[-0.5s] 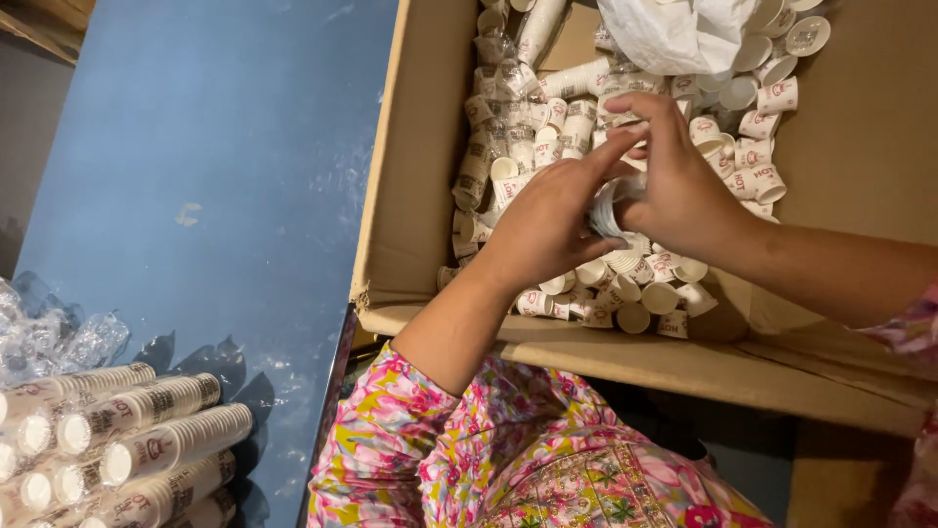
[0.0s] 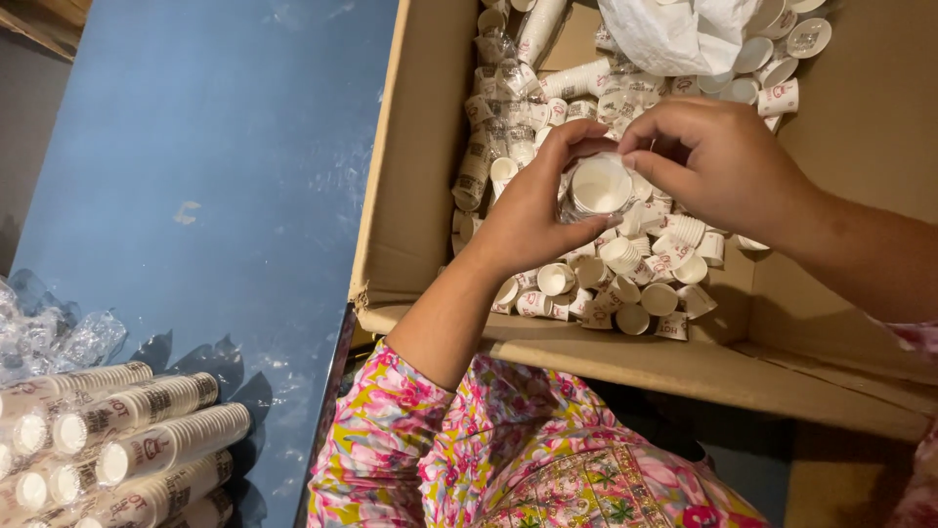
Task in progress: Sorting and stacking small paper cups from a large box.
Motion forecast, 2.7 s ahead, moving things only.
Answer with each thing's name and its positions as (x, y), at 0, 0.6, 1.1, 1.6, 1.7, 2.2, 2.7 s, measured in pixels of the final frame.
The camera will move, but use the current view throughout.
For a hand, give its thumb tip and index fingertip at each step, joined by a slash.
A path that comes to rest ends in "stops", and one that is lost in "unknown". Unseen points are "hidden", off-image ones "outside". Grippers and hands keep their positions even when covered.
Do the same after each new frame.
stack of paper cups in a clear printed plastic sleeve: (601, 191) (606, 202) (594, 255) (588, 254) (585, 256) (567, 286) (562, 138)
left hand: (615, 223)/(599, 125) (622, 240)/(610, 160) (580, 182)/(576, 156) (591, 193)/(585, 172) (585, 182)/(586, 173) (601, 194)/(622, 149) (524, 187)/(498, 123)
right hand: (631, 164)/(629, 149) (633, 164)/(618, 144) (604, 246)/(587, 212) (646, 151)/(642, 99) (637, 175)/(631, 119) (615, 240)/(582, 167) (646, 91)/(632, 66)

